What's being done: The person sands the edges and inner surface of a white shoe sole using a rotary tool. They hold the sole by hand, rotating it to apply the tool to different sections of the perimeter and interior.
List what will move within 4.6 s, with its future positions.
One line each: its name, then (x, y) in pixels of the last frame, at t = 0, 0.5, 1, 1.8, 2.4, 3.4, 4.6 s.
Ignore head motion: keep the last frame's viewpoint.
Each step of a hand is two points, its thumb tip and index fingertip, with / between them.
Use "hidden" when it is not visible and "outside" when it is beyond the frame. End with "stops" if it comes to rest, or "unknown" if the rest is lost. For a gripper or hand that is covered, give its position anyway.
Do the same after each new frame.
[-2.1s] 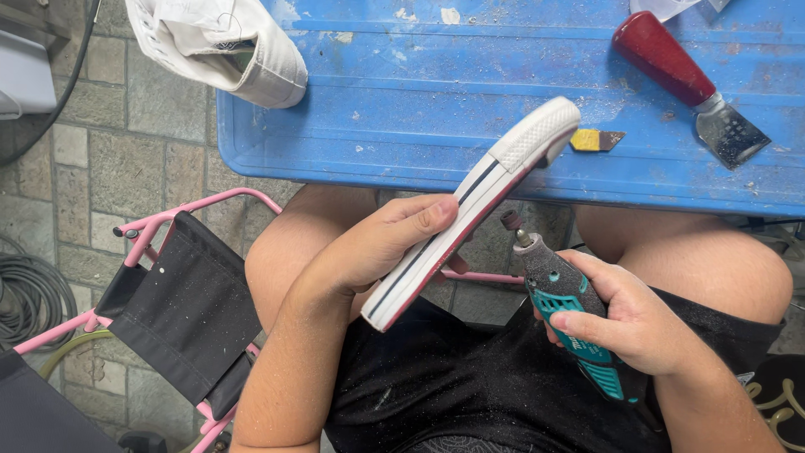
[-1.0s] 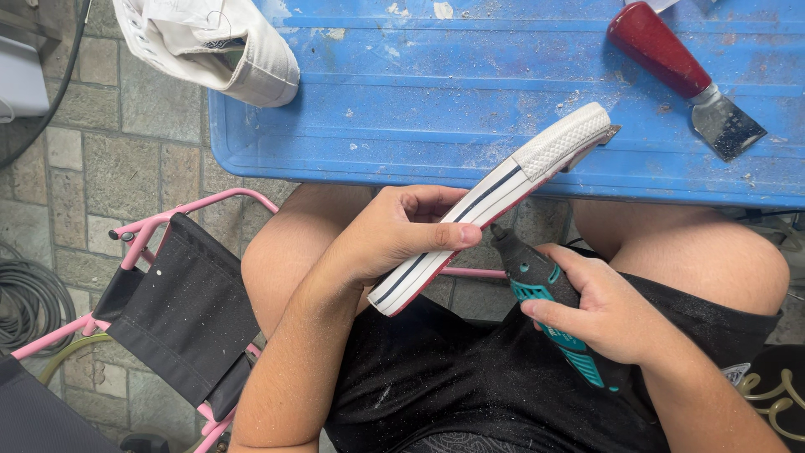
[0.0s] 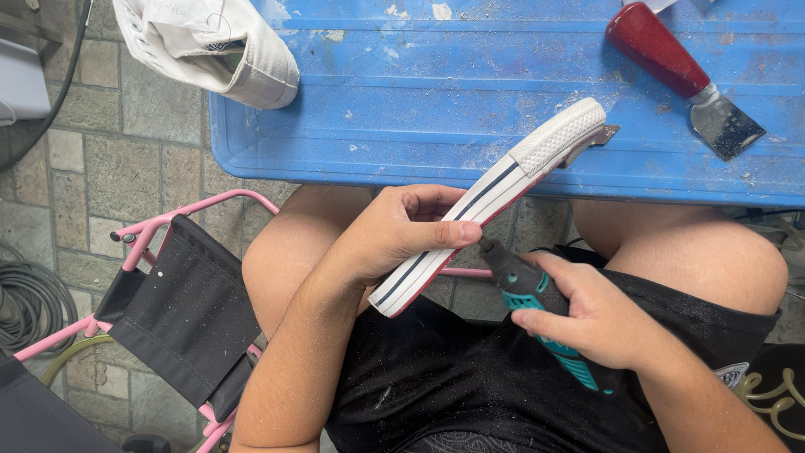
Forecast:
white rubber shoe sole: (485, 201) (484, 200) (484, 194) (477, 182) (519, 136) (527, 140) (526, 137)
teal and grey rotary tool: (538, 305) (540, 305) (540, 304) (554, 306) (586, 313) (556, 292) (557, 293)
left hand: (473, 234)/(480, 205) (474, 232)/(481, 204) (473, 225)/(479, 202) (458, 202)/(478, 207) (454, 215)/(474, 161) (467, 193)/(466, 192) (463, 187)/(464, 193)
right hand: (518, 318)/(507, 272) (518, 320)/(512, 285) (518, 321)/(510, 280) (531, 323)/(516, 276) (576, 340)/(539, 286) (533, 300)/(531, 256) (529, 302)/(529, 256)

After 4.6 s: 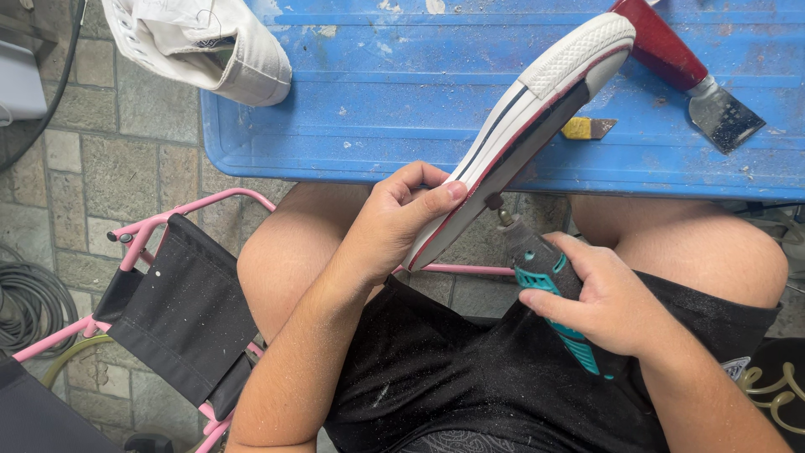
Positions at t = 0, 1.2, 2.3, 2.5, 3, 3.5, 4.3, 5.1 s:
teal and grey rotary tool: (553, 292) (544, 301) (552, 296) (546, 295) (544, 299) (533, 308) stops
left hand: (456, 187)/(458, 193) (442, 178)/(475, 185) (465, 205)/(475, 174) (468, 206)/(477, 174) (465, 200)/(465, 185) (460, 197)/(464, 185) (458, 193)/(466, 185) (454, 189)/(466, 183)
right hand: (525, 301)/(524, 255) (519, 314)/(511, 266) (529, 310)/(521, 268) (522, 309)/(516, 261) (517, 313)/(516, 265) (510, 325)/(502, 271) stops

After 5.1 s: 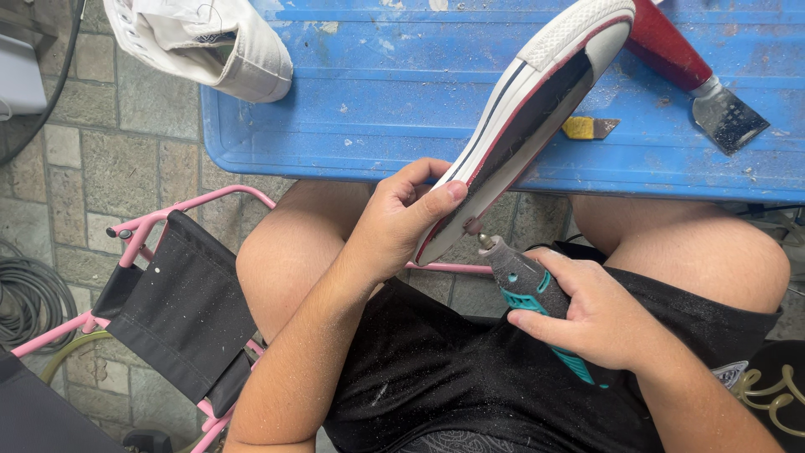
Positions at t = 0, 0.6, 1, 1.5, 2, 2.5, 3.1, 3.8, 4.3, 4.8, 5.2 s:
white rubber shoe sole: (522, 121) (525, 120) (513, 118) (528, 108) (564, 117) (546, 117) (543, 117) (531, 117) (528, 113) (538, 116) (539, 114)
teal and grey rotary tool: (538, 303) (538, 303) (557, 300) (558, 301) (549, 302) (541, 307) (536, 310) (533, 308) (529, 313) (538, 305) (529, 312)
left hand: (458, 186)/(470, 180) (465, 194)/(476, 180) (455, 182)/(487, 173) (471, 202)/(485, 171) (465, 204)/(483, 175) (463, 201)/(482, 172) (456, 196)/(482, 172) (441, 198)/(474, 175) (444, 198)/(475, 178) stops
right hand: (516, 320)/(511, 273) (514, 320)/(512, 274) (536, 319)/(523, 269) (535, 317)/(529, 273) (523, 317)/(519, 269) (514, 318)/(510, 265) (512, 327)/(514, 283) (505, 323)/(507, 275) (504, 333)/(502, 279) (510, 316)/(513, 269) (500, 329)/(502, 277)

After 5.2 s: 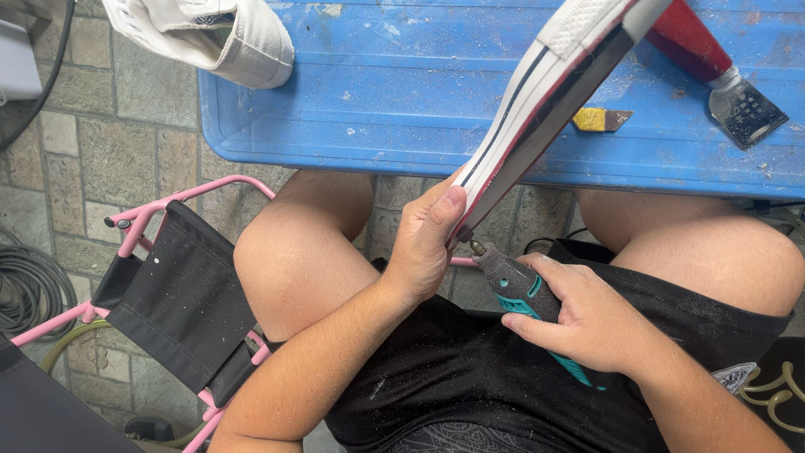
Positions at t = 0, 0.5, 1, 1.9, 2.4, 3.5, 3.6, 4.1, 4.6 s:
white rubber shoe sole: (547, 104) (553, 113) (425, 100) (538, 187) (500, 190) (488, 220) (488, 217) (491, 246) (498, 245)
teal and grey rotary tool: (532, 308) (587, 322) (581, 306) (577, 316) (558, 302) (568, 295) (562, 295) (579, 318) (575, 341)
left hand: (453, 193)/(480, 166) (465, 218)/(495, 171) (470, 247)/(477, 193) (494, 246)/(504, 128) (491, 216)/(508, 127) (483, 215)/(513, 133) (487, 214)/(514, 132) (489, 230)/(513, 142) (493, 230)/(514, 146)
right hand: (502, 326)/(506, 272) (572, 349)/(545, 295) (559, 322)/(547, 278) (539, 295)/(531, 260) (529, 303)/(525, 251) (528, 291)/(535, 251) (525, 298)/(524, 257) (534, 293)/(535, 252) (532, 300)/(523, 263)

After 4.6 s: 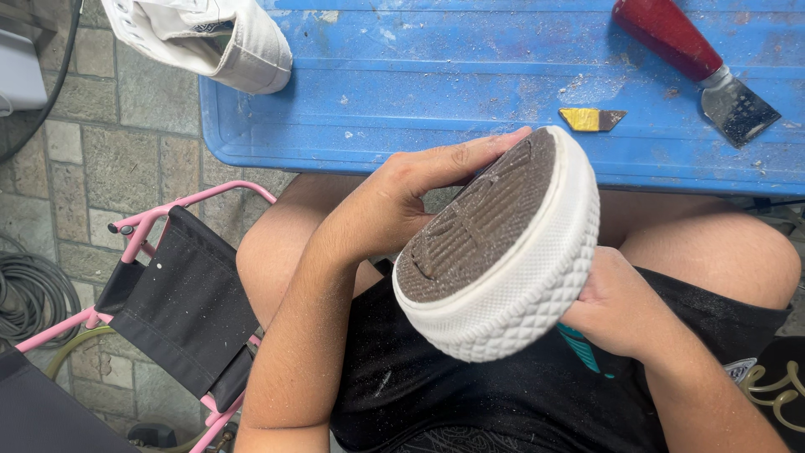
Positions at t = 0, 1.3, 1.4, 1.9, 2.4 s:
white rubber shoe sole: (497, 242) (377, 235) (382, 236) (381, 235) (386, 243)
teal and grey rotary tool: (575, 337) (569, 281) (568, 278) (554, 284) (551, 283)
left hand: (492, 228)/(512, 144) (464, 208)/(493, 162) (463, 202)/(495, 165) (446, 195)/(490, 164) (470, 199)/(498, 164)
right hand: (531, 297)/(522, 261) (541, 292)/(546, 251) (543, 292)/(547, 246) (526, 296)/(530, 253) (526, 295)/(528, 248)

